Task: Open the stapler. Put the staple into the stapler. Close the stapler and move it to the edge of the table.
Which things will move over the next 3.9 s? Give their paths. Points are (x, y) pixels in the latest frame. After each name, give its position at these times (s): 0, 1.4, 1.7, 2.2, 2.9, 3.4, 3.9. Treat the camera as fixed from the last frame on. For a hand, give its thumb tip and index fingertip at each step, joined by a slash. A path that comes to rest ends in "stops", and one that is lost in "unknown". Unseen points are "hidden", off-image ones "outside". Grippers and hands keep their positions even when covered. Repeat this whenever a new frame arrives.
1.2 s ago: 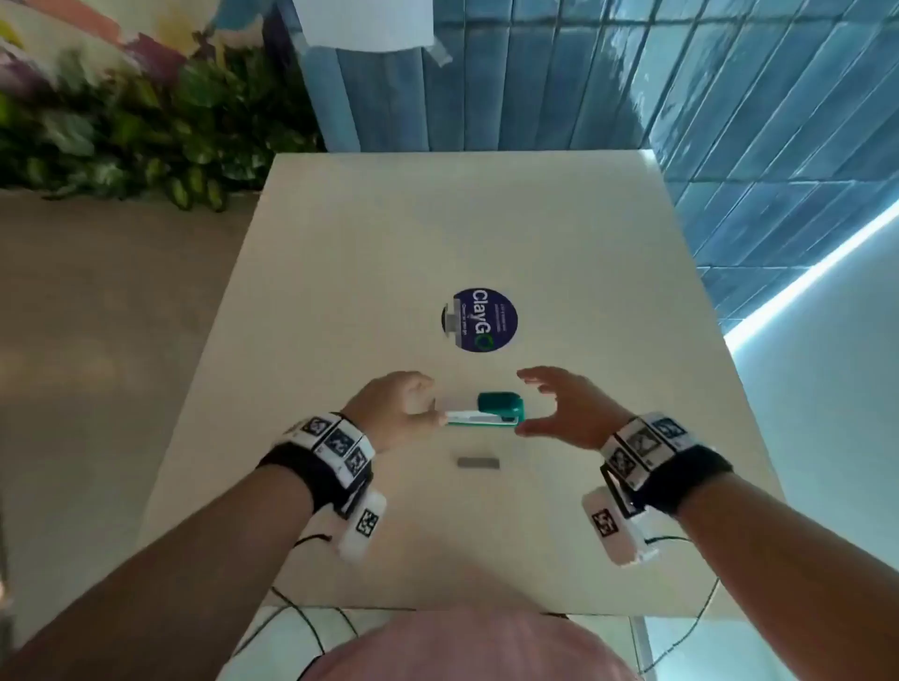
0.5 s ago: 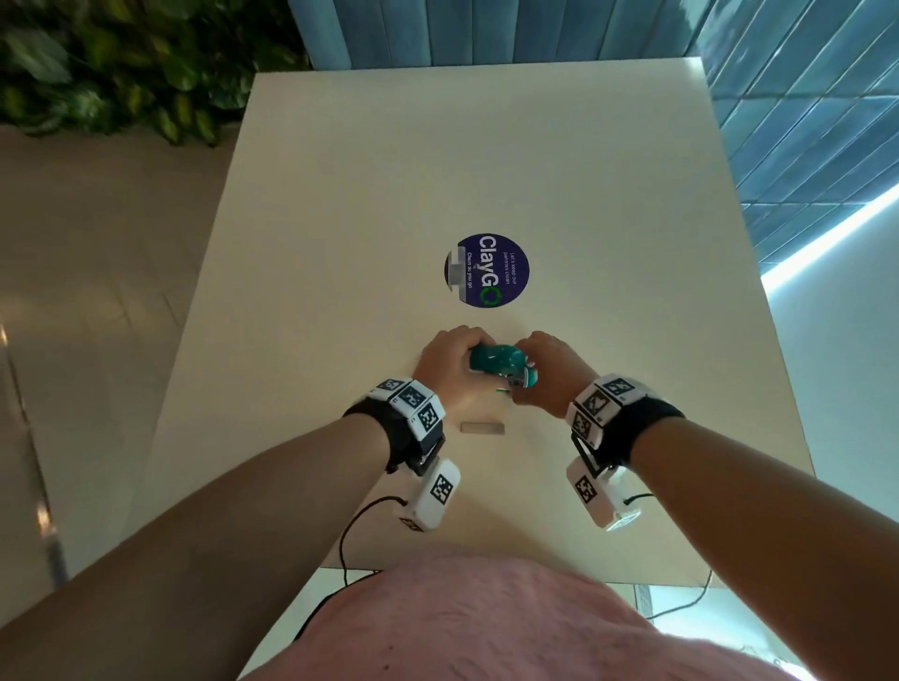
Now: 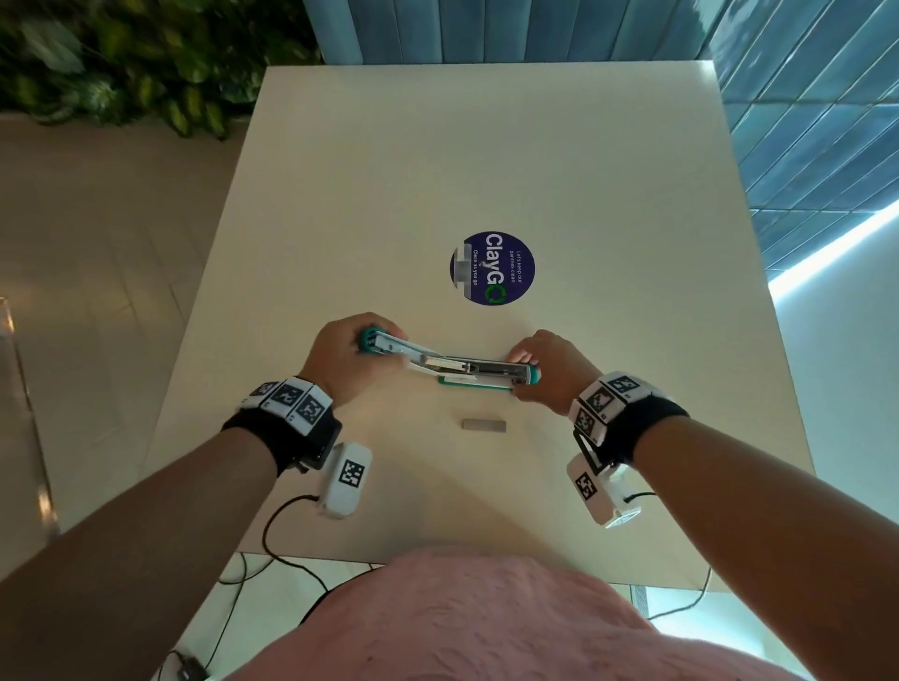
teal and white stapler: (471, 368) (456, 374) (457, 375) (461, 376) (467, 374) (506, 373) (506, 378)
strip of metal staples: (483, 424) (496, 381) (497, 374) hidden hidden hidden hidden
left hand: (406, 363)/(404, 344) (470, 382)/(474, 360) (468, 383)/(474, 361) (469, 382)/(473, 360) (407, 367)/(411, 339) (495, 384)/(498, 362) (476, 390)/(478, 364)
right hand: (515, 388)/(509, 365) (484, 393)/(482, 383) (489, 380)/(486, 369) (499, 380)/(487, 367) (509, 391)/(505, 366) (512, 395)/(515, 356) (518, 393)/(517, 360)

